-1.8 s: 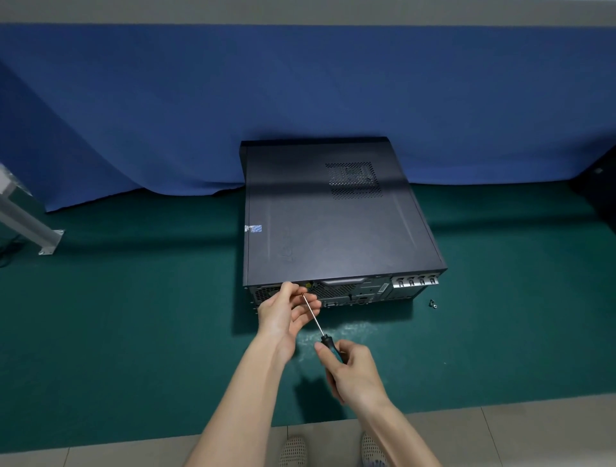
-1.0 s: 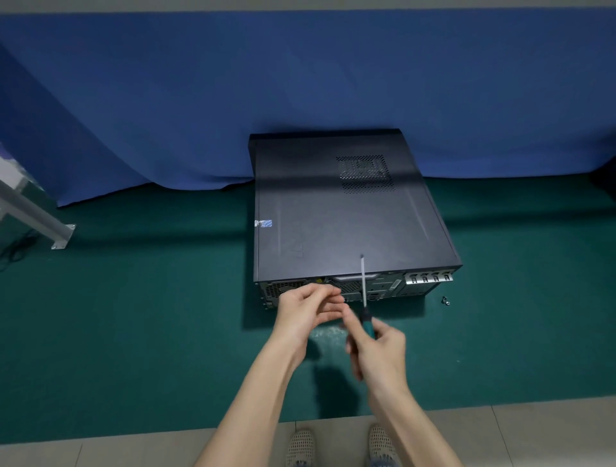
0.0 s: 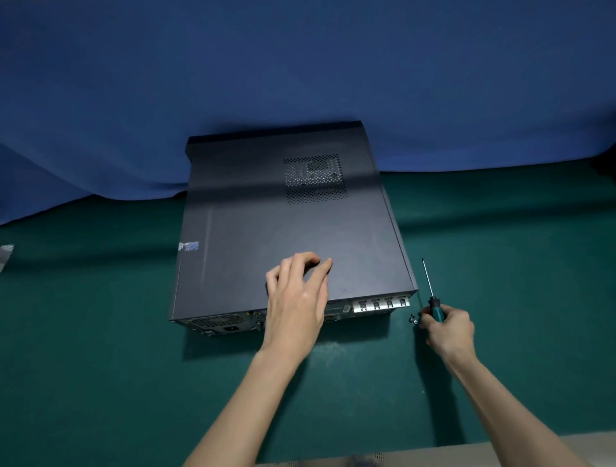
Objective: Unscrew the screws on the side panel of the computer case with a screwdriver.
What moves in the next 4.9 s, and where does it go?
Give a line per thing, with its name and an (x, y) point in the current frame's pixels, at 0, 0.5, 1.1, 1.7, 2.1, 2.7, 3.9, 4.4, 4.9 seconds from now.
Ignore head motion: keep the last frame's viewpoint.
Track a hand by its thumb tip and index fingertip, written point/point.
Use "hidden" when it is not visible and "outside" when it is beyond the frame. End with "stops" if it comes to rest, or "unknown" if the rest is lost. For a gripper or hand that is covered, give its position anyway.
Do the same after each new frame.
green-handled screwdriver: (434, 303) (466, 299) (223, 388) (219, 382) (218, 385) (214, 385) (213, 388) (217, 383) (220, 383)
left hand: (320, 279)/(326, 260) (316, 302)/(320, 287) (201, 353)/(221, 353) (214, 350)/(215, 339) (213, 352)/(213, 338) (210, 350)/(209, 339) (215, 352)/(218, 339) (219, 343)/(219, 339) (211, 334)/(219, 336)
right hand: (427, 318)/(424, 317) (450, 307)/(451, 303) (210, 395)/(215, 394) (206, 383)/(209, 382) (206, 385)/(205, 386) (203, 383)/(202, 392) (203, 374)/(197, 401) (203, 390)/(208, 400) (216, 383)/(208, 401)

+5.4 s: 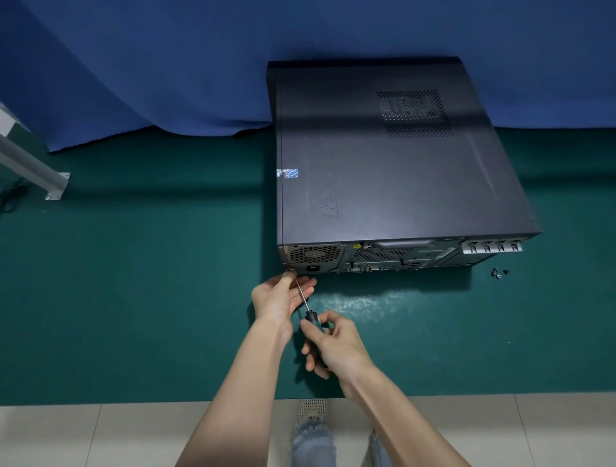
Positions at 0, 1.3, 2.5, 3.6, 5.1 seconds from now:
green-handled screwdriver: (312, 317) (317, 316) (540, 276) (345, 313) (345, 314)
small metal screw: hidden (293, 279) (513, 271) (509, 275) (509, 275)
left hand: (295, 274)/(298, 274) (293, 271)/(300, 273) (425, 285)/(424, 279) (347, 287)/(338, 289) (344, 287)/(341, 288)
right hand: (302, 319)/(306, 331) (304, 316)/(319, 324) (513, 272)/(518, 281) (343, 310)/(339, 322) (341, 310)/(338, 329)

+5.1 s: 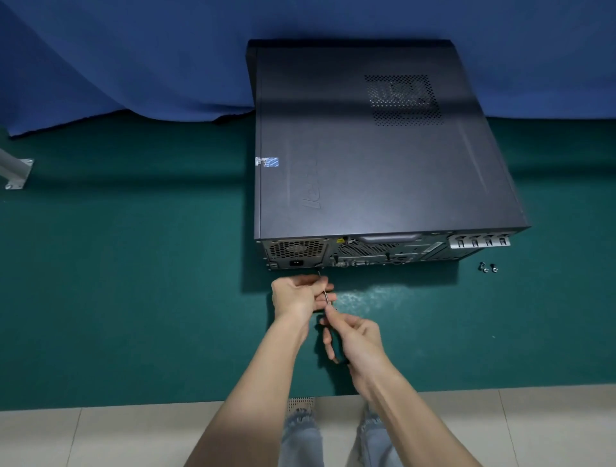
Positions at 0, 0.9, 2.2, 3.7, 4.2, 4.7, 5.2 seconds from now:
green-handled screwdriver: (329, 310) (326, 314) (327, 313) (336, 312) (428, 316) (561, 278) (526, 256)
small metal screw: hidden hidden hidden hidden (365, 289) (525, 256) hidden
left hand: (329, 283)/(325, 283) (328, 280)/(324, 284) (326, 271)/(317, 279) (320, 266)/(326, 279) (374, 289)/(373, 291) (501, 270)/(515, 255) (425, 193)/(423, 181)
right hand: (325, 307)/(321, 326) (334, 304)/(306, 327) (325, 308)/(315, 326) (332, 303)/(332, 324) (401, 297)/(398, 321) (519, 271)/(522, 279) (506, 253)/(512, 270)

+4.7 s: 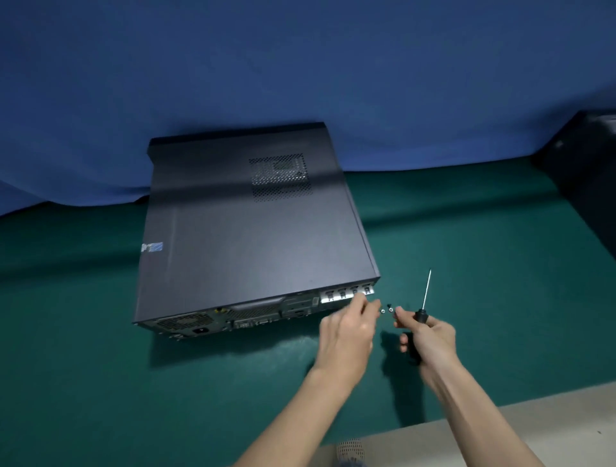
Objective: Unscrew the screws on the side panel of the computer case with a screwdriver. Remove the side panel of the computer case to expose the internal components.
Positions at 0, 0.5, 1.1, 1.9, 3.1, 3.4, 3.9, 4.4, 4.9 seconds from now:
green-handled screwdriver: (422, 316) (411, 294) (398, 294) stops
dark gray side panel: (250, 214) (250, 214) (250, 214) (253, 215) (255, 219) (334, 189) (475, 206) (430, 212) (412, 214)
left hand: (363, 318)/(372, 303) (288, 259)/(287, 248) (260, 321)/(250, 262) (230, 304)/(228, 247) (212, 277)/(236, 260) (240, 241)/(268, 229) (341, 229)/(331, 208) (363, 216)/(338, 199) (363, 218)/(341, 204)
right hand: (392, 312)/(396, 320) (397, 293)/(403, 308) (381, 265)/(371, 295) (260, 279)/(261, 299) (266, 259)/(269, 257) (357, 229)/(357, 220) (519, 231)/(521, 223) (447, 231)/(446, 225) (421, 244)/(422, 271)

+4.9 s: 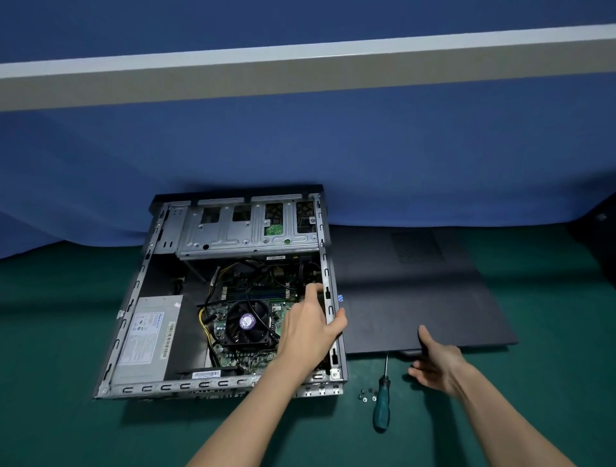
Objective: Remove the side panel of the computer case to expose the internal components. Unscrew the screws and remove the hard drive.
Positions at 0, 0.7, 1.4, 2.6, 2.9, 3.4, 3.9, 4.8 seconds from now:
green-handled screwdriver: (385, 383) (385, 383) (385, 383) (426, 378) (376, 267) (293, 213) (276, 213) (251, 193)
left hand: (341, 305)/(322, 283) (214, 325)/(178, 277) (193, 314)/(151, 284) (336, 327)/(318, 343) (326, 287)/(312, 292) (253, 250)/(251, 237) (253, 253)/(249, 243) (250, 202)/(250, 181)
right hand: (416, 326)/(416, 357) (323, 316)/(335, 263) (311, 297)/(328, 274) (418, 374)/(427, 381) (382, 280)/(377, 268) (307, 198)/(312, 201) (288, 205)/(297, 204) (257, 214)/(247, 203)

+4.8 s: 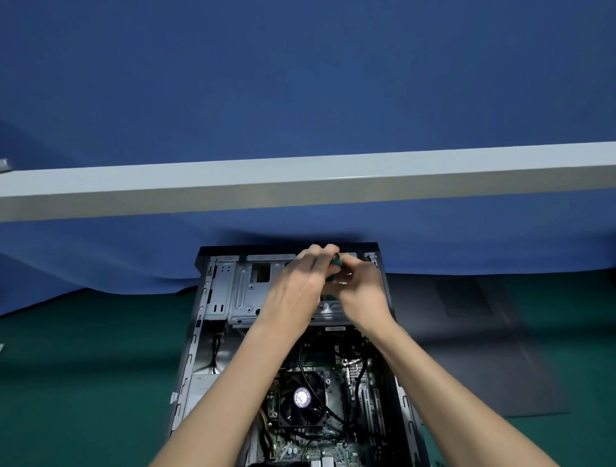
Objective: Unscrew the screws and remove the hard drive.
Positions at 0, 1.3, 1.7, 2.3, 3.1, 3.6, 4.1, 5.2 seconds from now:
green-handled screwdriver: (333, 270) (328, 271) (327, 273) (331, 275) (330, 274) (325, 270) (294, 268) (304, 283)
small metal screw: hidden hidden hidden hidden hidden hidden (325, 295) (416, 317)
left hand: (326, 275)/(327, 254) (321, 282)/(350, 254) (321, 271)/(339, 251) (322, 277)/(350, 256) (340, 283)/(352, 254) (341, 278)/(339, 246) (286, 264)/(283, 242) (288, 290)/(281, 277)
right hand: (330, 285)/(321, 275) (323, 292)/(321, 288) (320, 293)/(316, 280) (333, 295)/(318, 277) (335, 292)/(323, 281) (324, 297)/(320, 287) (325, 310)/(327, 294) (423, 318)/(421, 317)

